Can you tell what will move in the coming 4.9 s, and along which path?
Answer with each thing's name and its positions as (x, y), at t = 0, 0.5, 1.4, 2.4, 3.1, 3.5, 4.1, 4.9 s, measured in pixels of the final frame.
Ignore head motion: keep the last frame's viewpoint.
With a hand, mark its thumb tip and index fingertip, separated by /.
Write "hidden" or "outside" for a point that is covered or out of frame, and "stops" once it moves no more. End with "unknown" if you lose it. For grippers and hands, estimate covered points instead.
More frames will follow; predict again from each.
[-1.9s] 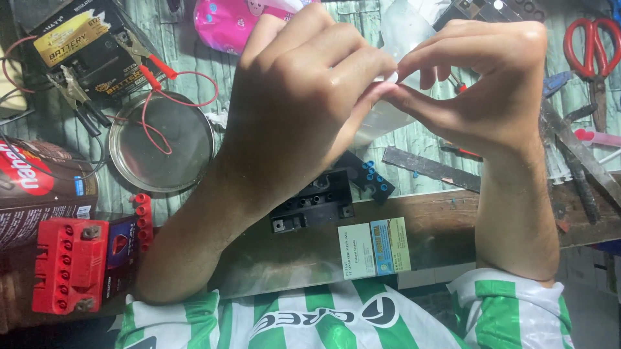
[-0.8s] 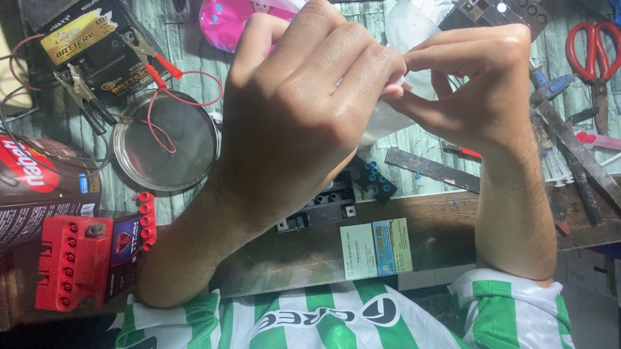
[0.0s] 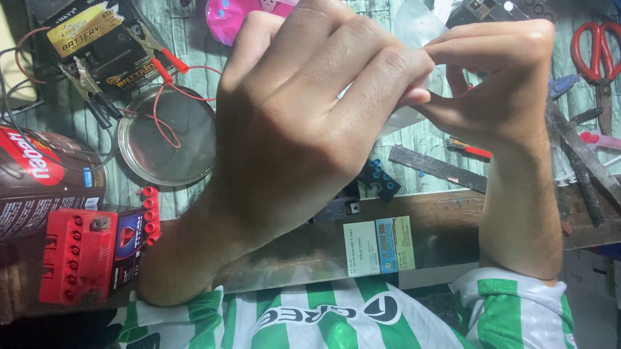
thin syringe with white plunger: (425, 81) (525, 47) hidden hidden hidden hidden hidden hidden
left hand: (413, 39)/(404, 78) (379, 75)/(373, 74) (359, 205)/(379, 189) (336, 178)/(353, 188) (331, 161)/(353, 174) (304, 163)/(345, 168) (313, 172)/(336, 168) (321, 197)/(335, 173)
right hand: (396, 97)/(415, 83) (499, 53)/(531, 37) (329, 206)/(352, 193) (323, 192)/(368, 192) (319, 184)/(366, 189) (315, 180)/(366, 191) (313, 181)/(366, 188) (323, 174)/(376, 186)

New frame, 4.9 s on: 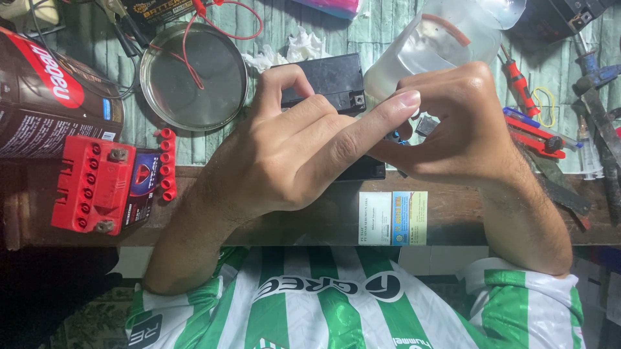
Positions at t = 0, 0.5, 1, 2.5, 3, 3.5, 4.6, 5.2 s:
left hand: (375, 128)/(401, 95) (359, 125)/(391, 105) (366, 123)/(377, 118) (437, 71)/(434, 45) unknown
right hand: (364, 121)/(423, 135) (362, 124)/(397, 137) (357, 128)/(377, 136) unknown

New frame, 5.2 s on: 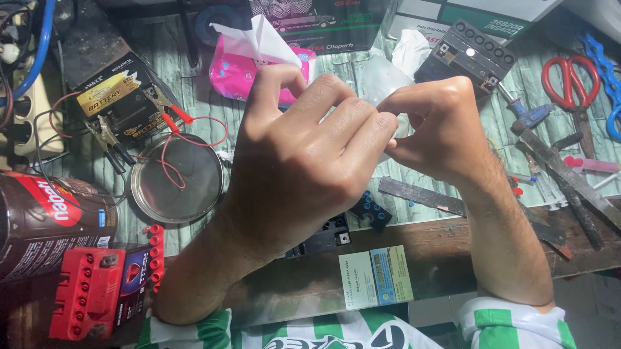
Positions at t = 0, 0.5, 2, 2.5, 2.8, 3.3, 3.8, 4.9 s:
thin syringe with white plunger: hidden (410, 109) (328, 215) (304, 219) (299, 220) (296, 228) (305, 255) (310, 263)
left hand: (359, 95)/(359, 143) (361, 112)/(381, 91) (314, 240)/(310, 228) (302, 229)/(297, 225) (300, 228)/(294, 221) (299, 228)/(293, 229) (305, 235)/(289, 241) (295, 240)/(298, 239)
right hand: (391, 132)/(384, 135) (380, 118)/(401, 108) (328, 196)/(386, 172) (297, 217)/(328, 179) (292, 219)/(321, 176) (287, 232)/(294, 189) (345, 305)/(295, 223) (341, 312)/(300, 256)

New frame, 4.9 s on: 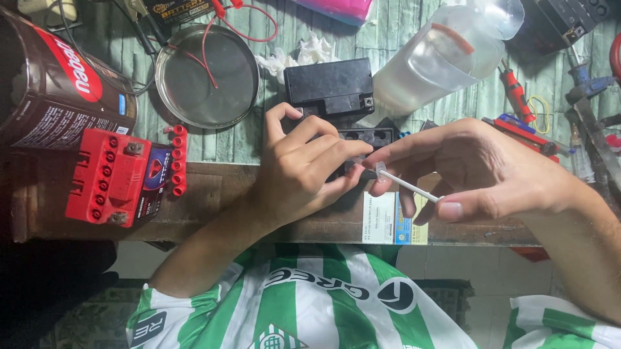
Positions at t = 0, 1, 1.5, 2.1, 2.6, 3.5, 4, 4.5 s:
thin syringe with white plunger: (382, 173) (384, 169) (383, 170) (382, 169) (379, 166) (591, 140) (552, 48) (513, 38)
left hand: (358, 151)/(365, 149) (353, 144)/(363, 143) (351, 144)/(362, 141) (350, 143)/(361, 141) (352, 144)/(361, 141) (554, 103)/(550, 100) (539, 58)/(531, 42) (491, 48)/(499, 40)
right hand: (438, 212)/(371, 164) (452, 207)/(377, 163) (439, 199)/(377, 165) (415, 193)/(378, 167) (398, 184)/(380, 168) outside/(584, 126) (586, 41)/(557, 22) (528, 32)/(536, 27)

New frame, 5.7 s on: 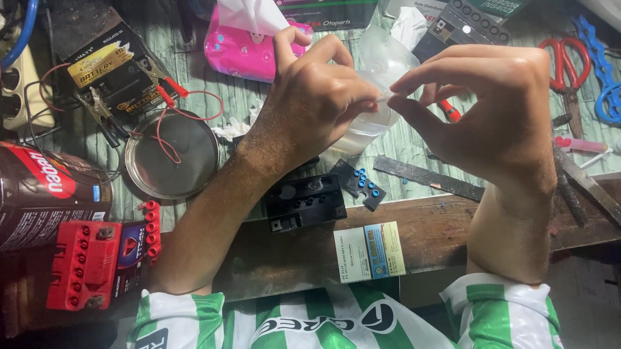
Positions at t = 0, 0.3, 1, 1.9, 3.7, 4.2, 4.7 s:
thin syringe with white plunger: (384, 96) (385, 98) (400, 96) (393, 88) (391, 95) (405, 73) (367, 175)
left hand: (377, 101)/(378, 98) (377, 97)/(375, 97) (378, 96)/(371, 103) (384, 93)/(378, 90) (365, 93)/(360, 104) (385, 89)/(378, 92) (345, 191)/(332, 180)
right hand: (385, 93)/(394, 96) (392, 87)/(403, 92) (468, 71)/(473, 76) (451, 122)/(456, 116) (534, 97)/(520, 94) unknown

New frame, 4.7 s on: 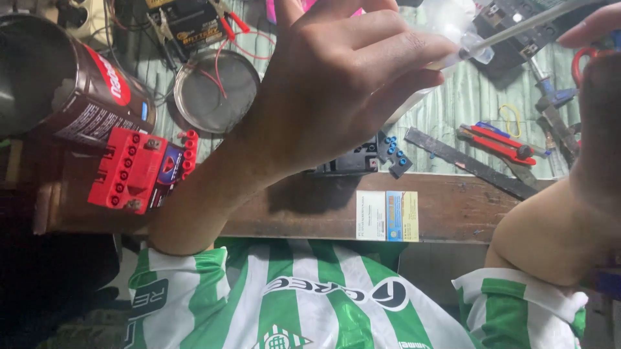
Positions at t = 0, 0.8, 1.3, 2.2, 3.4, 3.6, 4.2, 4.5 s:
thin syringe with white plunger: (474, 48) (376, 121) (368, 122) (365, 129) (365, 129) (362, 129) (360, 130) (356, 130)
left hand: (444, 69)/(437, 54) (361, 125)/(359, 122) (357, 127)/(354, 124) (356, 127)/(350, 130) (357, 124)/(350, 132) (356, 122)/(349, 131) (355, 120)/(348, 133) (348, 121)/(347, 130)

